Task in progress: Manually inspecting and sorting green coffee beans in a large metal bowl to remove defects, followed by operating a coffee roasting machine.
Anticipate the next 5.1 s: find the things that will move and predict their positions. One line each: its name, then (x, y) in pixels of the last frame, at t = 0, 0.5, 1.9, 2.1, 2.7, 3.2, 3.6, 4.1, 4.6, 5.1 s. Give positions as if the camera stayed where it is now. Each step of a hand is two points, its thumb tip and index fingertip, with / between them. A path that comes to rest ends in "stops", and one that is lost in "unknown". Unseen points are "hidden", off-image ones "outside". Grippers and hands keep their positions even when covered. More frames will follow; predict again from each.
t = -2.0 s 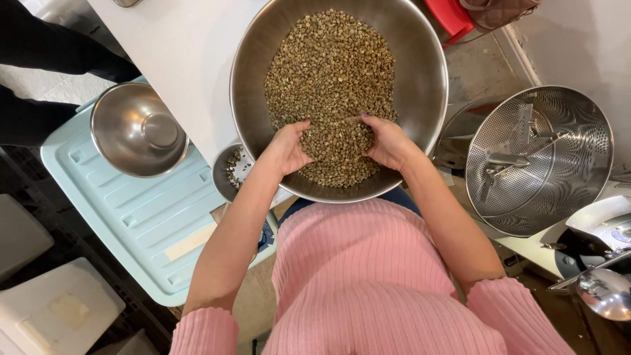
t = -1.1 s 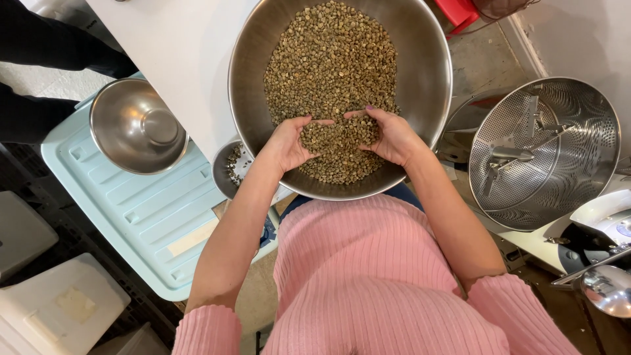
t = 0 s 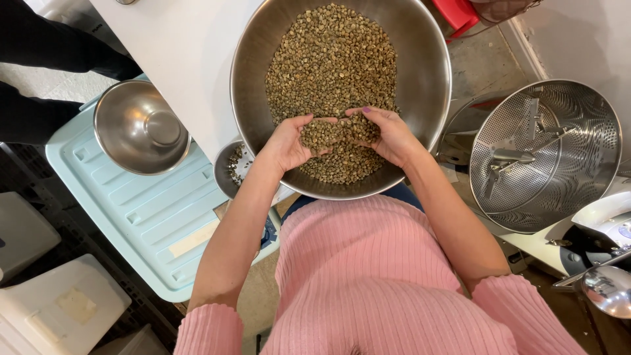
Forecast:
handful of green coffee beans: (338, 132) (331, 131) (317, 136) (316, 136) (306, 132) (308, 135) (306, 139) (303, 140) (303, 138) (328, 151)
left hand: (312, 114)/(334, 120) (313, 110)/(336, 116) (313, 113)/(332, 118) (312, 113)/(332, 118) (306, 111)/(332, 113) (306, 111)/(333, 115) (304, 109)/(334, 115) (304, 107)/(334, 114) (303, 107)/(332, 112) (306, 123)/(308, 119)
right hand: (364, 108)/(347, 110) (357, 117)/(351, 109) (334, 132)/(328, 128) (335, 130)/(328, 129) (355, 118)/(350, 118) (349, 123)/(340, 120) (320, 155)/(310, 135) (336, 143)/(324, 119) (347, 136)/(335, 113) (380, 137)/(367, 126)

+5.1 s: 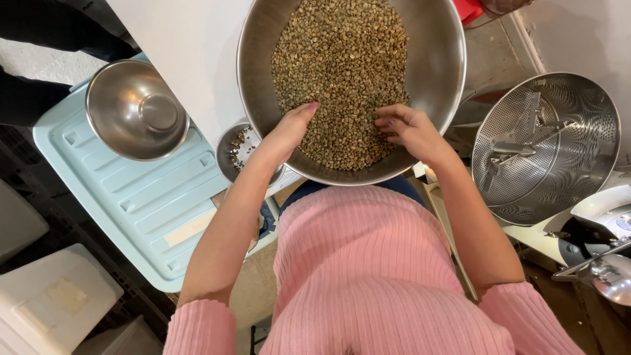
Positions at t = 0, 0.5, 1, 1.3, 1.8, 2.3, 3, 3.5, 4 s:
handful of green coffee beans: (340, 128) (340, 128) (340, 128) (340, 128) (350, 131) (353, 130) (354, 125) (355, 125) (346, 125)
left hand: (315, 105)/(315, 103) (317, 106)/(320, 109) (316, 106)/(323, 113) (328, 113)/(325, 115) (329, 102)/(317, 115) (329, 105)/(351, 116) (328, 103)/(350, 113) (333, 104)/(350, 113) (339, 112)/(347, 112)
right hand: (391, 122)/(377, 111) (366, 132)/(360, 119) (360, 133)/(356, 129) (380, 122)/(372, 110) (362, 98)/(361, 100) (365, 103)/(361, 104) (377, 103)/(359, 111) (374, 103)/(358, 109) (352, 128)/(354, 110)

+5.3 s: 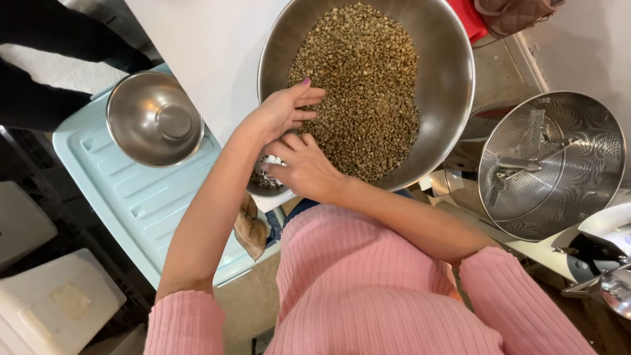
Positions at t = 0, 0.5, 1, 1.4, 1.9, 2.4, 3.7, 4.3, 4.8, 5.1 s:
handful of green coffee beans: (347, 110) (347, 110) (386, 44) (387, 45) (362, 50) (345, 78) (310, 73) (320, 90) stops
left hand: (309, 79)/(327, 91) (330, 44)/(322, 48) (340, 56)/(326, 72) (348, 47)/(330, 71) (342, 58)/(342, 70) (324, 74)/(340, 82) (310, 67)/(323, 66) (321, 76)/(323, 85) stops
right hand: (263, 170)/(275, 169) (391, 68)/(388, 61) (377, 51)/(377, 65) (382, 66)/(377, 67) (355, 82)/(350, 74) (347, 85)/(345, 81) (319, 146)/(311, 140) (378, 93)/(372, 82) (358, 99)/(358, 99) (363, 97)/(365, 100)

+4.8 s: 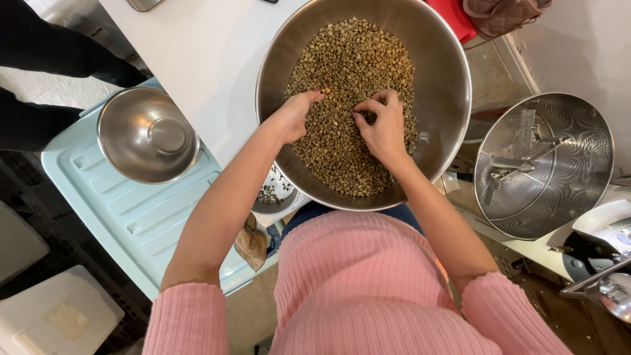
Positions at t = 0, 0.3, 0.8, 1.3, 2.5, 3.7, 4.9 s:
handful of green coffee beans: (325, 115) (325, 114) (326, 115) (344, 123) (359, 136) (340, 132) (340, 133)
left hand: (317, 92)/(322, 99) (317, 92)/(321, 97) (317, 94)/(323, 99) (325, 94)/(316, 100) (349, 106)/(330, 113) (353, 102)/(327, 115) (355, 102)/(326, 116)
right hand: (358, 113)/(358, 113) (363, 112)/(365, 114) (278, 199)/(278, 200) (403, 117)/(406, 112) (390, 112)/(370, 118) (361, 149)/(359, 140) (363, 141)/(361, 140)

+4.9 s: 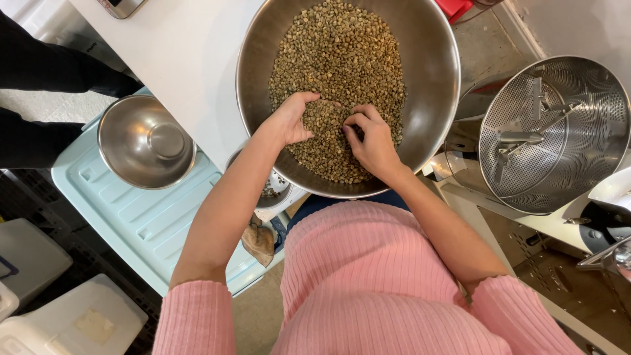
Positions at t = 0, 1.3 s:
left hand: (332, 85)/(309, 103) (311, 98)/(329, 107)
right hand: (348, 125)/(346, 124) (324, 129)/(316, 121)

